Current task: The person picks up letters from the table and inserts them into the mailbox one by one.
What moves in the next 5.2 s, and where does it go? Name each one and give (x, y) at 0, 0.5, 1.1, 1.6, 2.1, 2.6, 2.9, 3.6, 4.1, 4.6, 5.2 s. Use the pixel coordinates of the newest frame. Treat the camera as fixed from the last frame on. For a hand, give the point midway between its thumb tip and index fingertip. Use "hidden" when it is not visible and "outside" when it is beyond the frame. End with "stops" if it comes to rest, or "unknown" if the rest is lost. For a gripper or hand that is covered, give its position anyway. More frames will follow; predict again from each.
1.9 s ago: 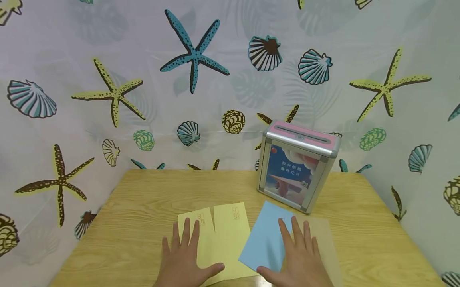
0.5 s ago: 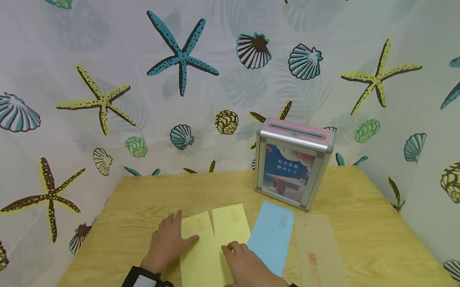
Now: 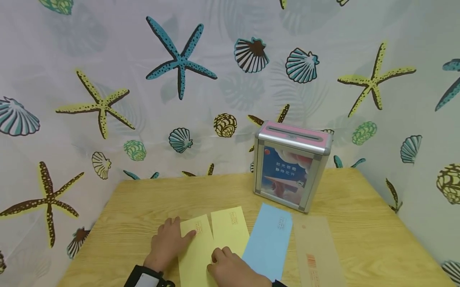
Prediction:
yellow envelope: (198, 254) (193, 254) (195, 251) (194, 243) (208, 232) (230, 200) (237, 205) (251, 203) (269, 189) (281, 155) (308, 105)
left hand: (191, 221) (177, 224) (172, 225) (172, 210) (192, 197) (216, 221) (220, 223) (237, 221) (250, 209) (256, 173) (273, 123)
right hand: (210, 277) (208, 279) (222, 260) (220, 260) (229, 245) (246, 220) (252, 211) (270, 196) (292, 184) (303, 159) (329, 114)

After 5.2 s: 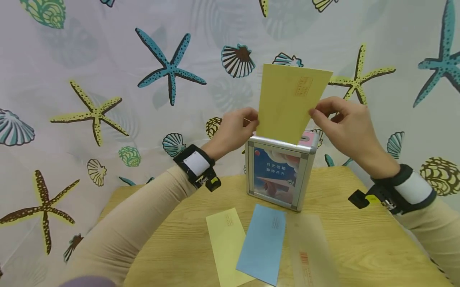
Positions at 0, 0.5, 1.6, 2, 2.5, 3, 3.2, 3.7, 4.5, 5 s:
yellow envelope: (289, 106) (289, 107) (289, 109) (288, 108) (292, 107) (286, 123) (284, 126) (285, 131) stops
left hand: (260, 124) (265, 119) (266, 118) (265, 106) (268, 105) (266, 101) (266, 101) (265, 108) (266, 112) (265, 120)
right hand: (310, 114) (308, 107) (304, 115) (303, 113) (306, 114) (300, 127) (297, 130) (303, 117) (303, 114) (298, 125)

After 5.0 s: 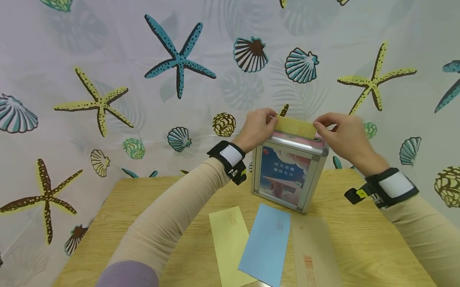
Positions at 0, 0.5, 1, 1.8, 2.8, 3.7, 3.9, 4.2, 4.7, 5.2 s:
yellow envelope: (231, 245) (231, 245) (231, 245) (231, 245) (231, 245) (231, 245) (231, 244) (229, 243) (221, 233) (212, 225)
light blue envelope: (265, 242) (265, 242) (265, 242) (265, 242) (265, 242) (265, 242) (265, 242) (263, 226) (261, 229) (260, 230)
left hand: (277, 118) (275, 126) (267, 131) (227, 173) (224, 218) (220, 216) (218, 220) (216, 221) (208, 214) (200, 208)
right hand: (312, 125) (311, 131) (312, 134) (291, 170) (270, 243) (242, 251) (239, 251) (237, 253) (229, 242) (227, 235)

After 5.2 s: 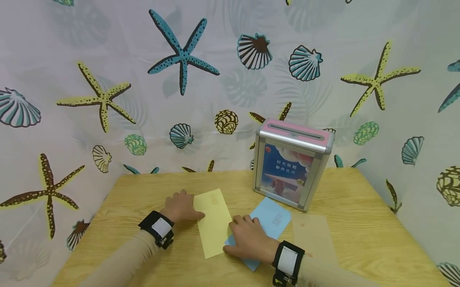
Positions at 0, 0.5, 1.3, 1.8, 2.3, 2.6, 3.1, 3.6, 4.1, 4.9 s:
left hand: (201, 205) (201, 203) (202, 203) (202, 203) (202, 204) (205, 200) (206, 198) (203, 202) (204, 196) (199, 187)

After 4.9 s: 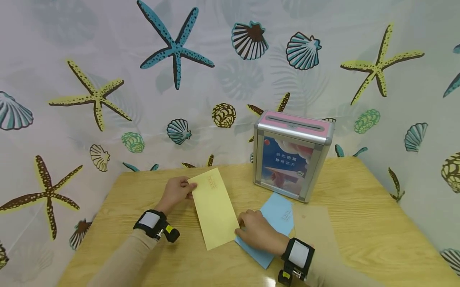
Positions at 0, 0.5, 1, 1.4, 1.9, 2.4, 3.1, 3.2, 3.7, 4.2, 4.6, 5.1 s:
yellow envelope: (215, 209) (215, 206) (217, 198) (221, 189) (228, 183) (235, 189) (238, 196) (238, 196) (244, 194) (250, 184) (263, 148) (284, 98)
left hand: (199, 183) (198, 180) (206, 177) (215, 188) (224, 201) (228, 205) (227, 191) (229, 187) (232, 187) (237, 178) (244, 144) (266, 97)
right hand: (238, 225) (238, 222) (240, 216) (244, 209) (246, 206) (252, 191) (254, 193) (255, 193) (263, 179) unknown

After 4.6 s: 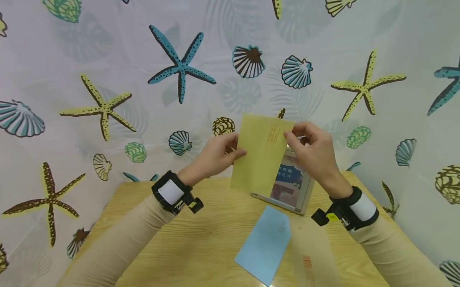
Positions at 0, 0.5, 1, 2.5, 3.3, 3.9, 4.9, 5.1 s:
yellow envelope: (261, 156) (279, 111) (292, 93) (293, 107) (299, 111) (294, 118) (294, 129) (293, 131)
left hand: (243, 153) (263, 110) (273, 94) (277, 109) (279, 125) (278, 107) (279, 115) (279, 113)
right hand: (285, 135) (306, 89) (310, 88) (299, 136) (304, 124) (301, 122) (307, 113) (306, 116)

